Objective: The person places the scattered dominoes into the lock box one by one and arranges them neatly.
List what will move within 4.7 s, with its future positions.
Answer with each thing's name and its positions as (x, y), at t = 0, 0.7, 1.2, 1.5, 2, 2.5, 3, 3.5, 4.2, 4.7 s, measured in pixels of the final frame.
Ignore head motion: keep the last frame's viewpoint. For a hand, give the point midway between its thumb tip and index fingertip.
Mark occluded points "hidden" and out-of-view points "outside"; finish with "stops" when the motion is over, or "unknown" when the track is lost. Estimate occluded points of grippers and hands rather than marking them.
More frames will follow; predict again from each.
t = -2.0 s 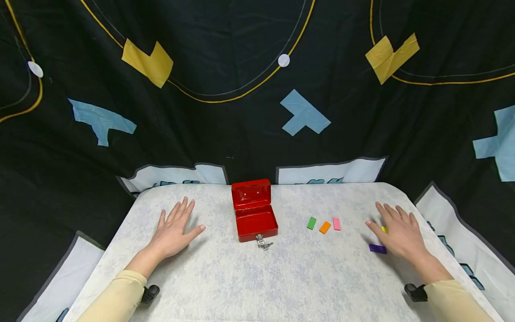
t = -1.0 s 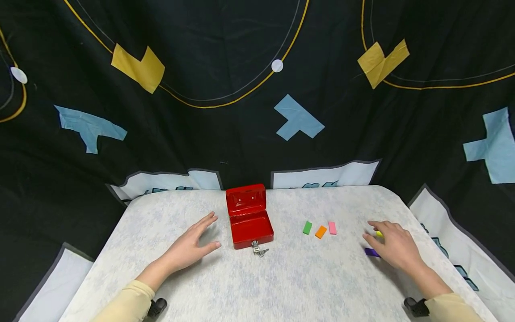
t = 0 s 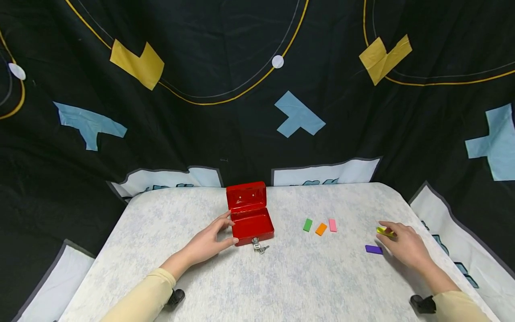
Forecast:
right hand: (370, 229) (377, 230) (384, 234) (386, 235) (384, 232) (377, 230) (377, 232) (371, 230) stops

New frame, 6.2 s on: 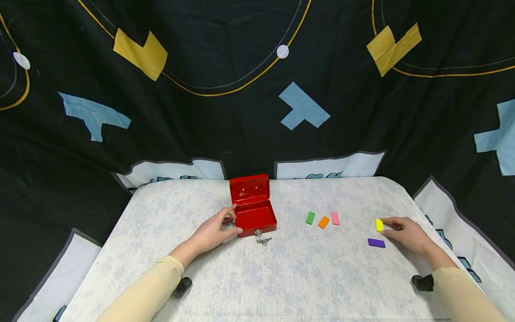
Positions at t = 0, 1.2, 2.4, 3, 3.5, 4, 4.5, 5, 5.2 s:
yellow domino: (379, 225) (371, 217) (314, 209) (293, 209) (276, 211) (264, 212) (253, 214) (245, 215) (244, 217)
right hand: (373, 226) (364, 219) (310, 210) (289, 210) (274, 211) (261, 212) (250, 214) (242, 215) (241, 216)

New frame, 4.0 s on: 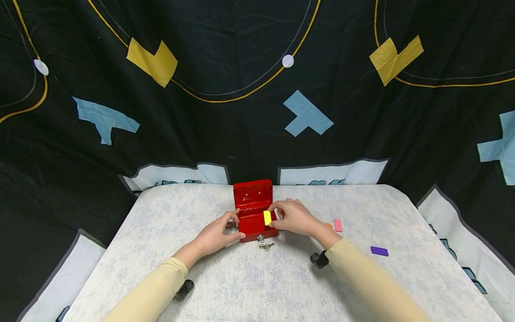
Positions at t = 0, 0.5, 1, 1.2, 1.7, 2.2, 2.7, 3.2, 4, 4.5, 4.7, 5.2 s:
yellow domino: (267, 217) (256, 219) (248, 220) (247, 222) (243, 223) stops
right hand: (264, 217) (253, 219) (245, 220) (244, 221) (240, 223) (238, 224) (238, 224) (238, 225) (238, 223) (243, 219) (246, 218) (253, 217)

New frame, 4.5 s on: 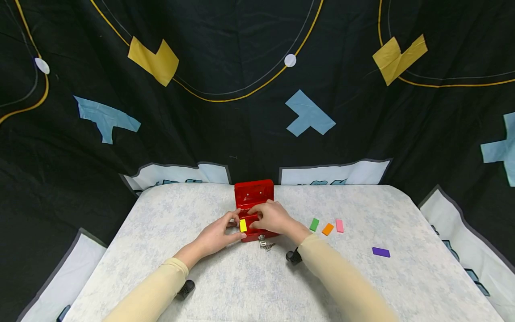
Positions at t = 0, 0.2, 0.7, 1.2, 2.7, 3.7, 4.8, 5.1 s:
right hand: (244, 219) (247, 218) (254, 217) (273, 214) (322, 215) (334, 224) stops

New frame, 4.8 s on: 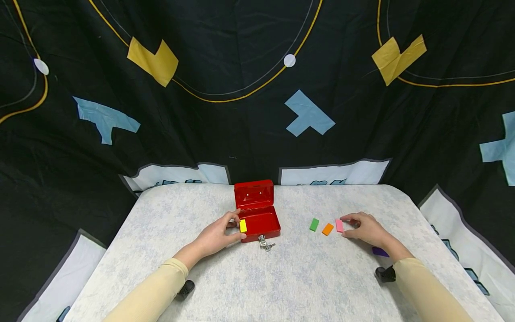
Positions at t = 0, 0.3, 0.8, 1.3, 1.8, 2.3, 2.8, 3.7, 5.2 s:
pink domino: (340, 225) (340, 226) (339, 225) (339, 226) (339, 226) (340, 226) (339, 226) (339, 225) (330, 216)
right hand: (334, 225) (334, 225) (334, 225) (333, 225) (333, 225) (333, 225) (333, 225) (333, 225) (324, 215)

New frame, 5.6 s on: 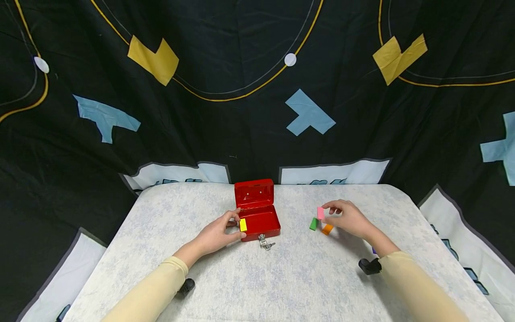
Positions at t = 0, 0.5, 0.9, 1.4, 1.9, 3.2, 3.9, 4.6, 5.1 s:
pink domino: (320, 213) (310, 212) (302, 213) (293, 214) (283, 214) (260, 215) (253, 215) (250, 219) (249, 221)
right hand: (315, 213) (306, 212) (297, 213) (289, 214) (279, 214) (256, 215) (250, 216) (246, 219) (246, 221)

